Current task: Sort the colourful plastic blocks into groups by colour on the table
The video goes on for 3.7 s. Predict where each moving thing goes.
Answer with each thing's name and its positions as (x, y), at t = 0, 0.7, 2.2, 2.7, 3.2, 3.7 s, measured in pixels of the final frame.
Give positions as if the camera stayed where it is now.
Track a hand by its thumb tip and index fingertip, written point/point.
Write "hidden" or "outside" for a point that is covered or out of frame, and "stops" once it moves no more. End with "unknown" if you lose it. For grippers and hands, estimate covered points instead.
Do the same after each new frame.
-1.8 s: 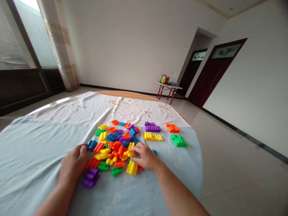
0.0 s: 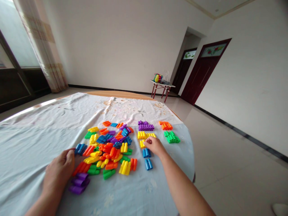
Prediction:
yellow three-tube block: (125, 168) (125, 168) (125, 168) (125, 168) (142, 150) (151, 142)
right hand: (145, 143)/(146, 144) (147, 148)/(149, 149) (149, 172)/(151, 166) (135, 174)/(136, 162) (143, 157)/(140, 145) (154, 146)/(151, 138)

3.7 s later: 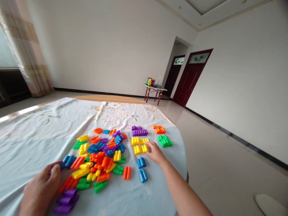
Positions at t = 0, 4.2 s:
right hand: (148, 152)/(145, 144) (139, 137)/(138, 136)

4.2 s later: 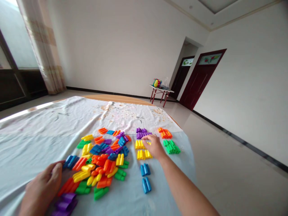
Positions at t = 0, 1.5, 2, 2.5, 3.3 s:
yellow plastic block: (120, 160) (134, 153) (158, 150) (155, 152) (155, 154)
right hand: (144, 140)/(142, 139) (139, 158)/(137, 148) (162, 153)/(158, 146) (161, 156)/(155, 150) (117, 169)/(111, 163)

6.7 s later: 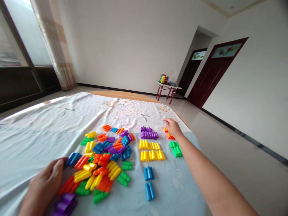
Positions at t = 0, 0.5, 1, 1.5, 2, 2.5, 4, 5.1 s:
purple plastic block: hidden hidden (124, 160) (124, 166) (125, 168) (158, 135) (155, 136) (155, 136)
blue plastic block: (126, 154) (126, 154) (126, 154) (126, 154) (126, 154) (126, 154) (124, 159) (123, 169)
right hand: (167, 124)/(162, 121) (124, 162)/(117, 156) (125, 165)/(119, 162) (124, 172)/(121, 162) (126, 173)/(121, 163) (160, 140)/(156, 133) (126, 166)/(121, 160) (125, 176)/(120, 166)

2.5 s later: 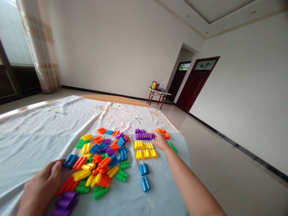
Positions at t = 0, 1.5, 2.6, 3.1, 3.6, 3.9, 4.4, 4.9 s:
blue plastic block: (123, 155) (122, 159) (121, 167) (153, 163) (152, 167) stops
orange three-tube block: (104, 181) (104, 181) (104, 181) (104, 181) (104, 181) (104, 181) (104, 181) (102, 197)
right hand: (153, 140)/(150, 134) (124, 163)/(120, 158) (124, 173)/(119, 164) (158, 169)/(150, 157) (158, 173)/(150, 163) (156, 173)/(151, 160) (111, 188)/(108, 177) (110, 205)/(105, 198)

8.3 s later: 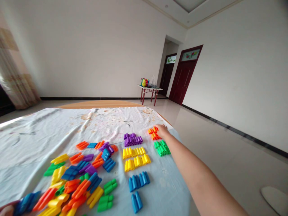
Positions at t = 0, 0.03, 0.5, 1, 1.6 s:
right hand: (158, 131)/(154, 127) (157, 130)/(153, 127) (153, 130)/(151, 127) (138, 139)/(131, 136) (112, 193)/(101, 190)

